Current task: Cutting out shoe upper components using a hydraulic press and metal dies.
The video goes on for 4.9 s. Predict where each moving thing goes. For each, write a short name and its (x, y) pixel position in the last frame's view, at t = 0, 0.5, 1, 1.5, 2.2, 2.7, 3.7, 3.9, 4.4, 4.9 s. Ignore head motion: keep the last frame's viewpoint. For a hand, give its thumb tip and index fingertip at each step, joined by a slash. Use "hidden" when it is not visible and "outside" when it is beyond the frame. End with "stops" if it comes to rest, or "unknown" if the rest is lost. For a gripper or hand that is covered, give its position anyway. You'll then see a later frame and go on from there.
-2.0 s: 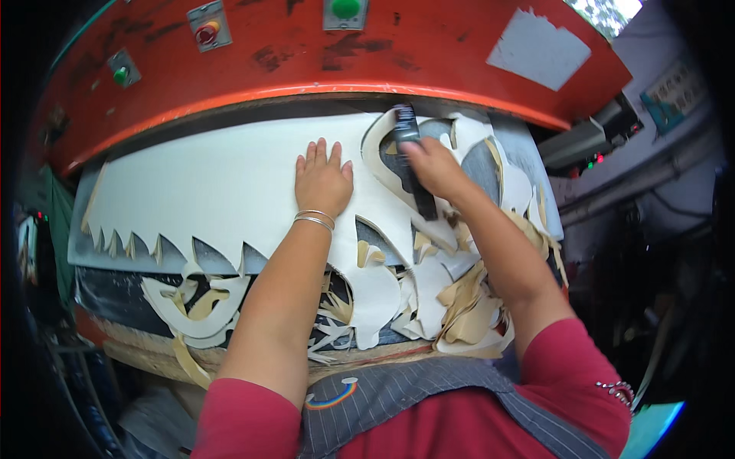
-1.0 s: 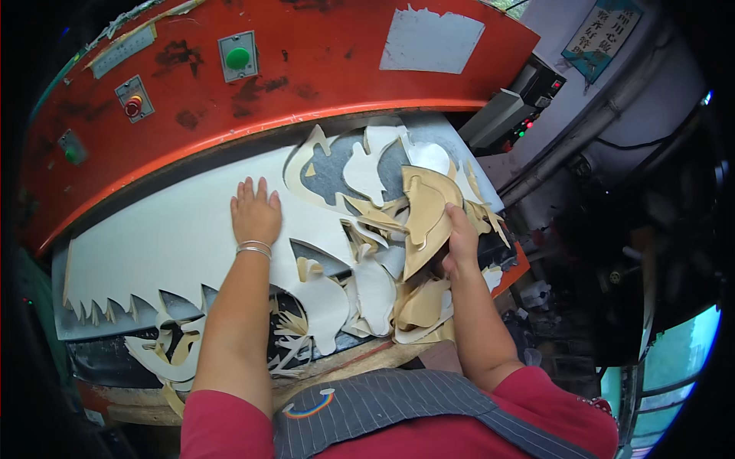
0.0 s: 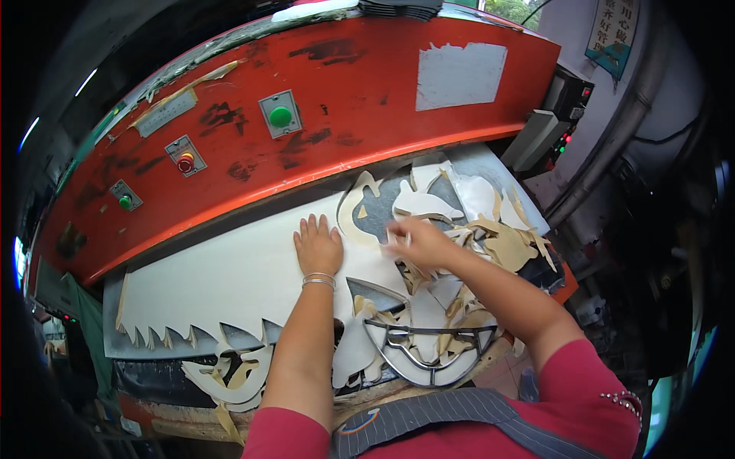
curved metal cutting die: (431, 348) (431, 348) (431, 348) (431, 348) (428, 330) (400, 317) (364, 347) (366, 344) (371, 321) (378, 348)
hook-shaped cream cut piece stack: (350, 215) (383, 196) (531, 305) (291, 327) (249, 367) (238, 377) stops
U-shaped cream cut piece stack: (427, 369) (427, 369) (427, 369) (428, 358) (428, 344) (398, 337) hidden hidden (365, 337) (376, 360)
right hand: (387, 252)/(395, 236) (421, 176)/(410, 169) (537, 279)/(533, 275) (436, 350)/(418, 299) (431, 317)/(434, 308) (411, 303)/(409, 295) (387, 383)/(384, 314) (401, 375)/(373, 307) (411, 371)/(380, 333) (424, 390)/(415, 373)

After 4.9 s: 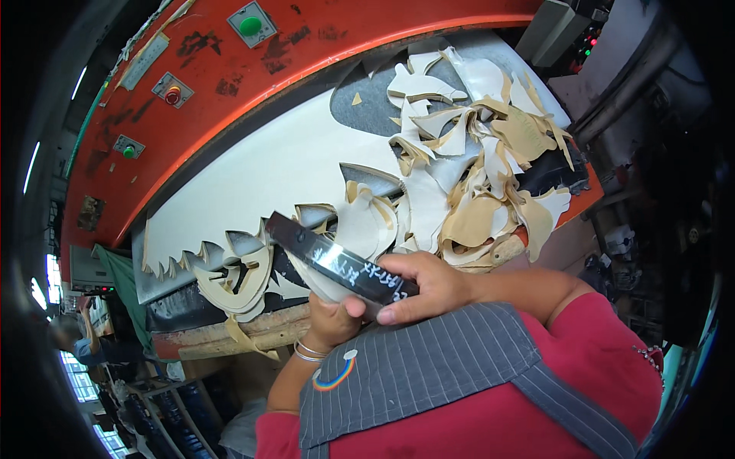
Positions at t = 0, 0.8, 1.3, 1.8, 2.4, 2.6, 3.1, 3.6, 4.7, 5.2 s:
curved metal cutting die: (341, 264) (350, 263) (265, 295) (443, 178) (340, 151) (320, 117) (314, 119) (324, 131) stops
U-shaped cream cut piece stack: (319, 279) (324, 293) (236, 322) (189, 364) (225, 308) (226, 301) (213, 266) stops
left hand: (358, 308)/(356, 269) (351, 325)/(348, 311) (234, 327)/(263, 346) (176, 360)/(188, 368) (209, 296)/(221, 299) (204, 301)/(215, 292) (196, 246)/(192, 233) (301, 139)/(289, 131) (298, 149)/(289, 137) (292, 147)/(283, 136)
right hand: (380, 321)/(383, 296) (422, 321)/(391, 288) (300, 339)/(301, 310) (488, 158)/(463, 166) (333, 183)/(355, 149) (320, 165)/(334, 137) (304, 151)/(319, 123) (358, 177)/(365, 128) (358, 179)/(359, 138) (353, 177)/(352, 135)

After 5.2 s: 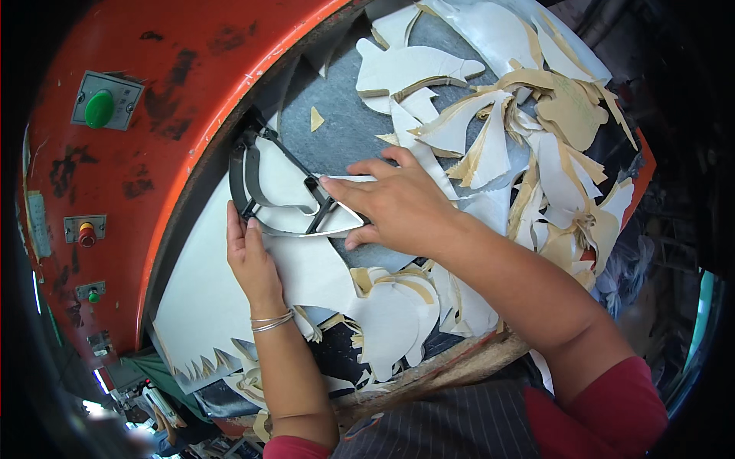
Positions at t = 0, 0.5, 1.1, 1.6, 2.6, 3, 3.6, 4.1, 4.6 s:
curved metal cutting die: (287, 184) (286, 184) (276, 185) (278, 182) (273, 193) (284, 202) hidden hidden hidden
large layered white sheet: (212, 281) (212, 281) (212, 281) (212, 281) (212, 281) (227, 299) (226, 380) (233, 364) (240, 350)
sliding press table with wooden front edge: (339, 350) (339, 350) (339, 350) (339, 350) (339, 350) (342, 352) (298, 416) (313, 391) (323, 370)
left hand: (252, 221)/(234, 202) (243, 219)/(230, 203) (237, 205)/(227, 187) (237, 207)/(227, 188) (246, 202)/(236, 183) (251, 197)/(252, 190) (128, 400)/(128, 411) (348, 424)/(346, 418) (376, 403)/(372, 395)
right hand: (352, 243)/(328, 182) (347, 243)/(324, 184) (343, 244)/(325, 198) (343, 241)/(328, 198) (351, 236)/(337, 191) (350, 230)/(337, 190) (166, 290)/(169, 217) (414, 404)/(402, 377) (419, 381)/(411, 370)

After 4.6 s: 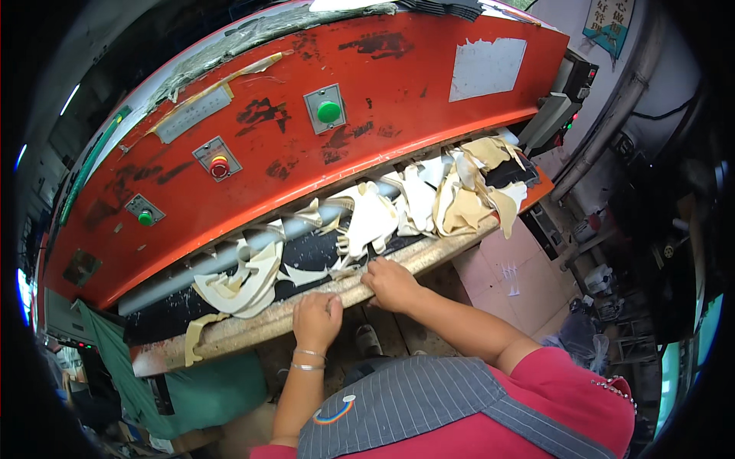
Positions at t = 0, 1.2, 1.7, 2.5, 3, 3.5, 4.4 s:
curved metal cutting die: hidden (347, 186) (446, 205) (456, 254) stops
hook-shaped cream cut piece stack: hidden hidden (339, 201) (339, 201) (340, 175) (558, 200) (302, 307)
sliding press table with wooden front edge: (312, 255) (337, 299) stops
left hand: (338, 301)/(335, 299) (317, 203)/(302, 188) unknown
right hand: (373, 304)/(371, 284) (335, 202)/(349, 186) (476, 192)/(458, 187) (349, 205)/(352, 192) (335, 186)/(345, 183) (573, 185)/(564, 186) (434, 249)/(439, 226)

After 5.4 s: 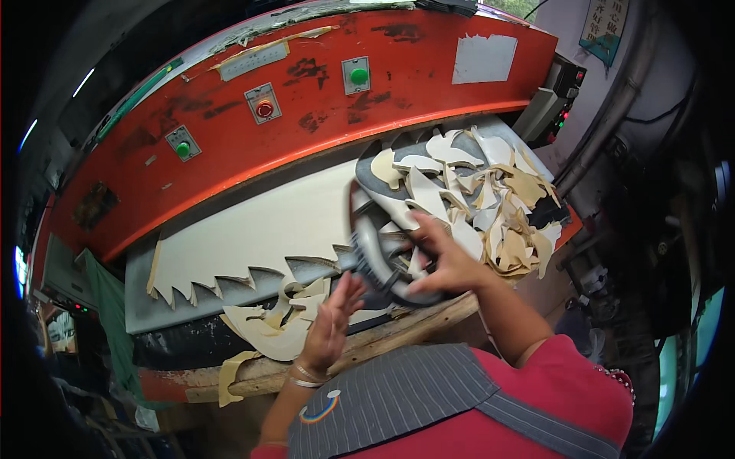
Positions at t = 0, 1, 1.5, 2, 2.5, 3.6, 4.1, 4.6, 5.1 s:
curved metal cutting die: (390, 247) (320, 320) (327, 320) (345, 320) (351, 316) (386, 258) (430, 236) (413, 266) (410, 264)
U-shaped cream cut piece stack: (379, 252) hidden hidden hidden hidden (290, 375) (184, 335) (269, 323) (281, 332)
left hand: (318, 306)/(350, 277) (358, 370)/(349, 338) (369, 371)/(360, 342) (392, 374)/(375, 349) (369, 345)/(366, 318) (284, 367)/(293, 360) (176, 330)/(191, 324) (224, 310)/(245, 303) (262, 325)/(261, 319)
right hand: (415, 292)/(413, 217) (338, 345)/(338, 288) (357, 357)/(351, 287) (361, 345)/(369, 290) (381, 366)/(354, 311) (394, 319)/(382, 310) (436, 260)/(433, 254) (411, 315)/(418, 285) (427, 291)/(432, 255)

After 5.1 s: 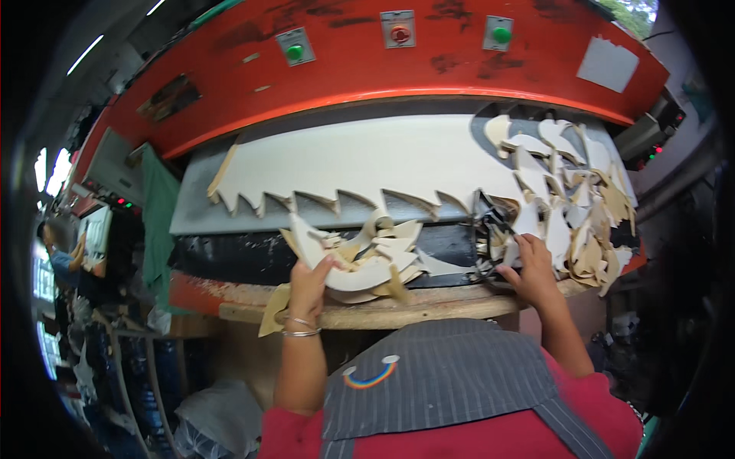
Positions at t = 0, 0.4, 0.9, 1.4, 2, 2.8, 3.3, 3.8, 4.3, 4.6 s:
curved metal cutting die: (497, 238) (490, 240) (509, 222) (472, 158) (465, 163) (466, 162) (463, 166) (459, 166) (461, 166) (465, 165)
U-shaped cream cut piece stack: (350, 270) (344, 277) (337, 256) stops
left hand: (331, 258)/(330, 251) (325, 277)/(314, 260) (414, 324)/(421, 309) (412, 319)/(415, 308) (335, 211)/(330, 200) (456, 194)/(436, 164) (451, 203)/(430, 166) (440, 204)/(422, 167) (444, 202)/(423, 168) (456, 202)/(433, 162)
right hand: (502, 269)/(519, 235) (513, 250)/(519, 249) (530, 234)/(533, 244) (483, 157)/(491, 160) (500, 200)/(504, 181) (505, 207)/(504, 188) (503, 209)/(500, 190) (503, 206)/(494, 191) (506, 203)/(496, 192) (507, 209)/(502, 189)

